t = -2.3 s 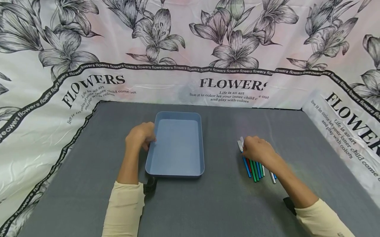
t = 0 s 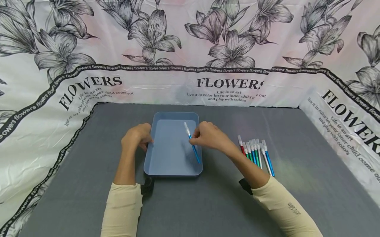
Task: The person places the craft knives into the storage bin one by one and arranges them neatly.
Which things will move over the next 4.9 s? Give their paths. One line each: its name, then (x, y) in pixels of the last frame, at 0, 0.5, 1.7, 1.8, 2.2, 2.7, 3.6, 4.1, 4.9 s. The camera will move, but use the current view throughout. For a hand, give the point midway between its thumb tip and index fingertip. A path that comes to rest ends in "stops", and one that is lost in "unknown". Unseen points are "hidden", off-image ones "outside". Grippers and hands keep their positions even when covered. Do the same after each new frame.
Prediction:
blue craft knife with clear cap: (192, 143) (165, 148) (153, 156) stops
right hand: (199, 142) (173, 147) (158, 155) (158, 155) (161, 155) (172, 148) (226, 139) (245, 151) (244, 152)

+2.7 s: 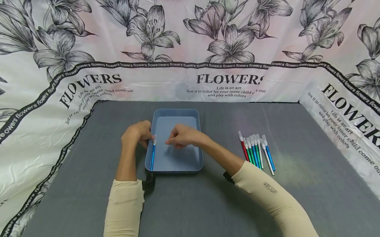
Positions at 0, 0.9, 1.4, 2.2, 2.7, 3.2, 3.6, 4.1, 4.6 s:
red craft knife with clear cap: (244, 149) (244, 149) (244, 149) (243, 149) (242, 148) (229, 139) (217, 137) (204, 136) (185, 144)
right hand: (172, 144) (226, 135) (246, 146) (244, 148) (242, 147) (234, 139) (223, 136) (208, 135) (189, 142)

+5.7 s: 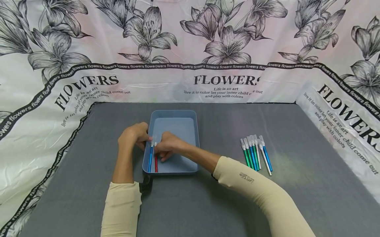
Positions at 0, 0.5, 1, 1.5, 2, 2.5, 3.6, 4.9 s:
right hand: (161, 152) (158, 152) (161, 151) (167, 149) (192, 144) (218, 140) (250, 151) (248, 156)

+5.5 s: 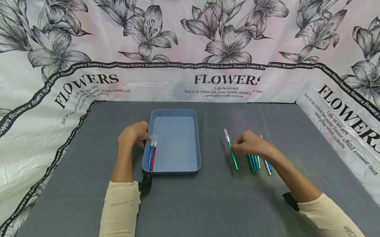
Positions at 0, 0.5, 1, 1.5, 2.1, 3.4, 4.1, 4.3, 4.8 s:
green craft knife with clear cap: (231, 149) (217, 145) (197, 141) (178, 145) (164, 153) (157, 154) stops
right hand: (239, 149) (224, 147) (204, 143) (185, 146) (169, 153) (162, 154) (172, 150) (179, 148) (205, 143)

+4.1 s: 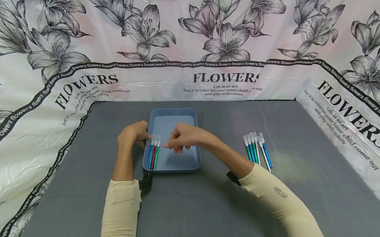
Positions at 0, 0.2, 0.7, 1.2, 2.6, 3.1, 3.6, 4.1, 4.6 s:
green craft knife with clear cap: (248, 153) (248, 153) (248, 153) (248, 153) (246, 154) (244, 151) (224, 144) (197, 142) (172, 147)
right hand: (172, 148) (179, 146) (204, 141) (231, 146) (252, 153) (250, 150) (230, 147) (207, 142) (181, 147)

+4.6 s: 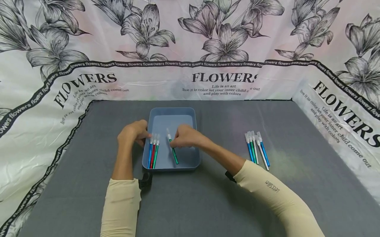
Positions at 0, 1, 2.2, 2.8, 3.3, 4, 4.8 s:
green craft knife with clear cap: (172, 146) (159, 151) stops
right hand: (181, 146) (164, 151) (180, 140) (215, 134) (240, 142) (253, 147) (250, 149)

